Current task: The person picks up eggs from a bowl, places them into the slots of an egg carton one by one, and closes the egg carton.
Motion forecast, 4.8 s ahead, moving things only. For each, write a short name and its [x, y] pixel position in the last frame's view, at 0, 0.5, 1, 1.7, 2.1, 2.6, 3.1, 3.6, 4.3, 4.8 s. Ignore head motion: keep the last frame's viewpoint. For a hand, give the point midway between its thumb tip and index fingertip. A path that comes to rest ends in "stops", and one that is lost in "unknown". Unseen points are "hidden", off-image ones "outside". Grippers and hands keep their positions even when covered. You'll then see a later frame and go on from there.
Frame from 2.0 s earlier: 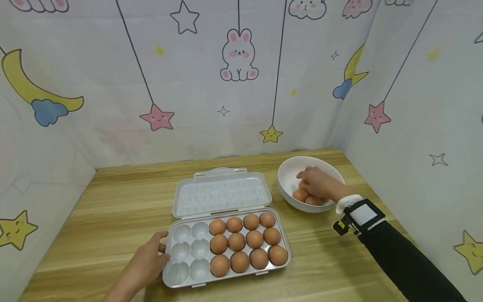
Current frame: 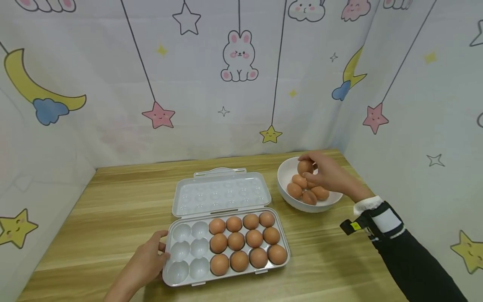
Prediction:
brown egg: [305, 167] [296, 163] [267, 175] [217, 202] [206, 213] [199, 228] stops
right hand: [295, 168] [289, 163] [259, 180] [213, 208] [204, 217] [192, 230] [194, 230] [200, 222] [251, 188] [289, 165]

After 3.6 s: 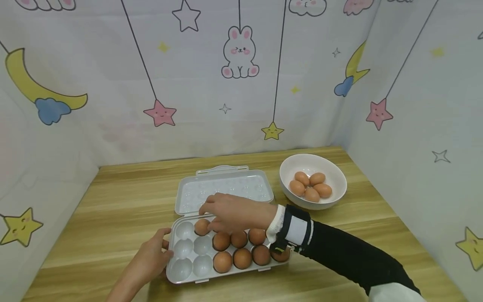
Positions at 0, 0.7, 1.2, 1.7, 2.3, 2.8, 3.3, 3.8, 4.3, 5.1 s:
brown egg: [302, 179] [302, 179] [302, 179] [302, 179] [302, 179] [299, 176] [299, 176] [303, 172] [299, 166] [267, 175]
right hand: [202, 220] [252, 185] [291, 163] [302, 160] [294, 170] [290, 177] [289, 177] [292, 168] [288, 165] [258, 176]

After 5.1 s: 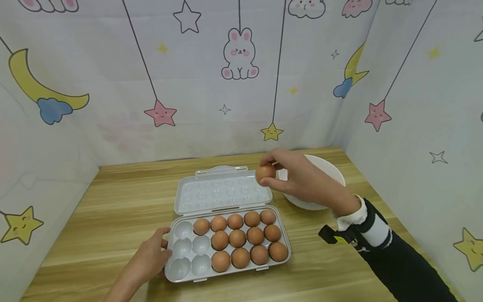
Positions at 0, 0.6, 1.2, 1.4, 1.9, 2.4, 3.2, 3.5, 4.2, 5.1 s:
brown egg: [266, 174] [232, 202] [204, 227] [201, 237] [199, 244] stops
right hand: [257, 176] [226, 205] [198, 231] [194, 237] [193, 244] [195, 249] [209, 224] [230, 202] [279, 172] [285, 187]

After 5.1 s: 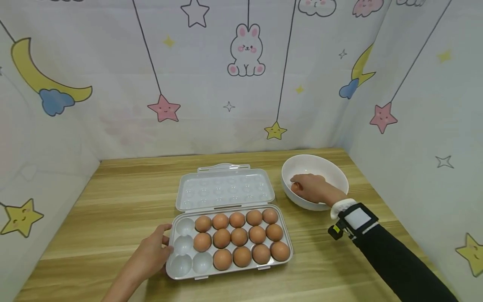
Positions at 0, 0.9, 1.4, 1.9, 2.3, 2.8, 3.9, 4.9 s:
brown egg: [297, 187] [297, 180] [298, 168] [278, 175] [253, 197] [219, 234] [201, 263] [202, 262]
right hand: [289, 187] [284, 179] [285, 168] [265, 177] [242, 202] [211, 242] [199, 269] [219, 239]

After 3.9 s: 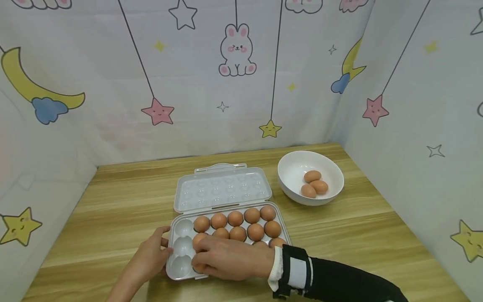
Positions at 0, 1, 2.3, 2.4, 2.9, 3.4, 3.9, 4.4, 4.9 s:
brown egg: [312, 176] [312, 176] [312, 176] [312, 176] [312, 176] [310, 177] [308, 176] [307, 165] [286, 159]
right hand: [197, 269] [215, 237] [289, 165] [291, 164] [299, 169] [297, 175] [298, 174] [295, 165] [277, 158]

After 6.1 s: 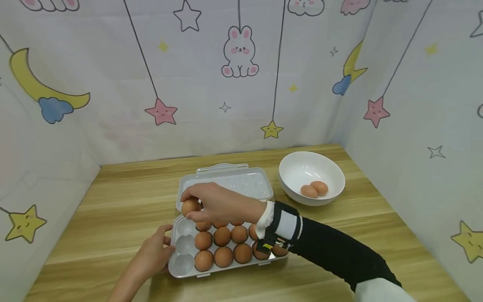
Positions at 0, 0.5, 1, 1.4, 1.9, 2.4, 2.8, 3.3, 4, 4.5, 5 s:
brown egg: [190, 208] [182, 222] [183, 228] stops
right hand: [183, 209] [177, 222] [178, 224] [176, 223] [185, 221] [219, 194] [257, 170] [302, 162] [312, 175] [310, 180] [306, 181]

